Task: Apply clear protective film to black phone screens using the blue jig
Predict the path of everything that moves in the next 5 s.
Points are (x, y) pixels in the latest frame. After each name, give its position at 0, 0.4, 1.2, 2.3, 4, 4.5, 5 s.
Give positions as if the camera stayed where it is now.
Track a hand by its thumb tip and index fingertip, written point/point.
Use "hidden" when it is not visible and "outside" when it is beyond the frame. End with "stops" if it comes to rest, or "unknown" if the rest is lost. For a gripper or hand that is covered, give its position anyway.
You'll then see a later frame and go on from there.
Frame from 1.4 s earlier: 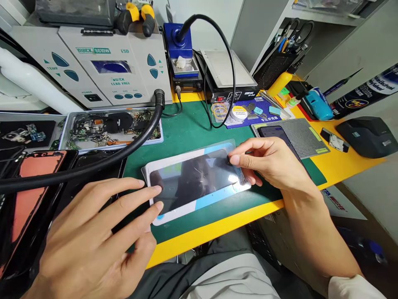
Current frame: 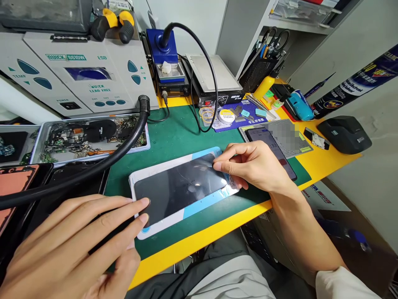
clear protective film: (185, 188) (185, 187) (188, 185) (186, 172) (177, 176) stops
black squeegee with gray felt edge: (317, 139) (317, 139) (317, 139) (317, 139) (335, 138) (347, 131) (215, 186)
right hand: (214, 165)/(217, 169) (213, 166)/(217, 169) (215, 166)/(237, 167) (219, 170)/(233, 168) (330, 122)/(329, 120) (378, 115)/(363, 118) (246, 187)/(221, 165)

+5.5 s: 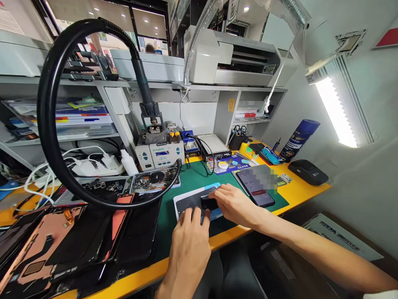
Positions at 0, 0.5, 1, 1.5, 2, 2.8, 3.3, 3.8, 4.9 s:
black squeegee with gray felt edge: (209, 201) (194, 205) (182, 207) (196, 198) (201, 197) (195, 210) (196, 211) (198, 214) (219, 208)
left hand: (199, 226)/(207, 210) (201, 228)/(207, 212) (202, 231)/(207, 207) (198, 229)/(207, 212) (188, 235)/(199, 220) (190, 240)/(201, 223) (160, 219)/(173, 193) (163, 222)/(180, 202) (185, 221)/(185, 219)
right hand: (219, 196)/(212, 198) (204, 196)/(196, 199) (191, 195)/(182, 199) (199, 192)/(192, 188) (200, 193)/(192, 188) (193, 205)/(183, 201) (194, 206)/(183, 202) (194, 208)/(183, 204) (212, 203)/(202, 204)

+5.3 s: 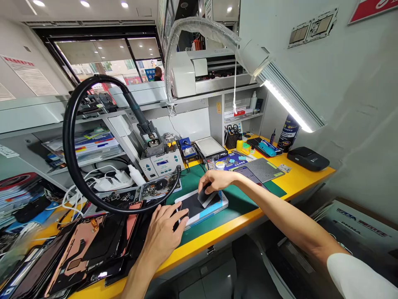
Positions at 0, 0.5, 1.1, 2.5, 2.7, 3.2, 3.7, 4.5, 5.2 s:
black squeegee with gray felt edge: (207, 195) (210, 195) (207, 199) (197, 205) (191, 202) (222, 175) (267, 170) (273, 172) (273, 172)
right hand: (209, 195)/(200, 196) (211, 192)/(203, 193) (214, 193)/(203, 193) (205, 201)/(198, 203) (202, 200)/(197, 203) (219, 176)/(211, 173) (264, 169)/(264, 168) (223, 189)/(222, 188) (214, 192)/(220, 194)

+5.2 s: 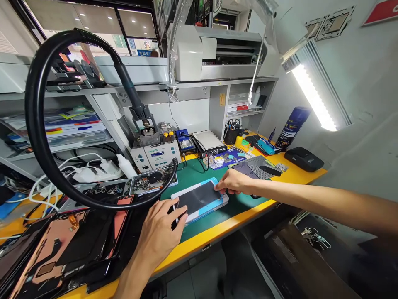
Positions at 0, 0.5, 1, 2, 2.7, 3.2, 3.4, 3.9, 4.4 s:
black phone screen: (198, 199) (197, 197) (198, 193) (212, 185) (273, 236) (262, 249) (256, 248) (253, 236) (249, 233)
clear protective film: (201, 199) (199, 197) (200, 194) (214, 186) (244, 238) (249, 254) (246, 252) (241, 244) (238, 242)
left hand: (184, 215)/(187, 209) (184, 215)/(187, 208) (183, 216)/(188, 208) (169, 202)/(162, 194) (224, 227)/(224, 215) (229, 255)/(219, 230) (225, 254)/(211, 229) (228, 247)/(218, 225) (229, 243)/(217, 223)
right hand: (214, 188)/(220, 191) (214, 191)/(222, 186) (213, 189)/(221, 184) (222, 189)/(232, 194) (252, 223)/(242, 211) (241, 215)/(238, 204) (241, 212)/(238, 204) (234, 209)/(231, 200) (232, 208)/(229, 201)

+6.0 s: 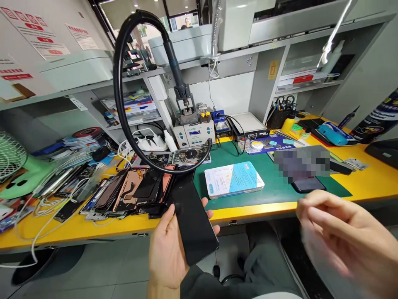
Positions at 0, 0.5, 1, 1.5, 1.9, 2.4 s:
black phone screen: (193, 219) (180, 210) (180, 202) (180, 193) stops
clear protective film: hidden hidden (189, 257) (182, 248) (183, 242) (184, 240)
left hand: (179, 208)/(194, 194) (171, 197)/(188, 193) (169, 199)/(186, 199) (176, 205)/(175, 203) (175, 204)/(173, 202) (172, 205)/(176, 207)

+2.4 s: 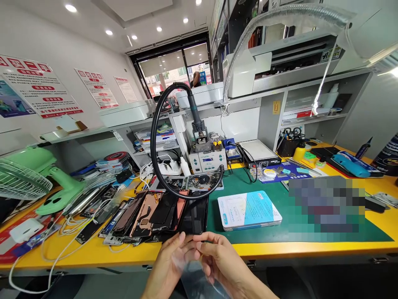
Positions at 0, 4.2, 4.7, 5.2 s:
black phone screen: (195, 219) (128, 212) stops
left hand: (188, 233)/(191, 236) (125, 214)/(125, 211) (122, 210)/(119, 208) (124, 211)/(122, 208)

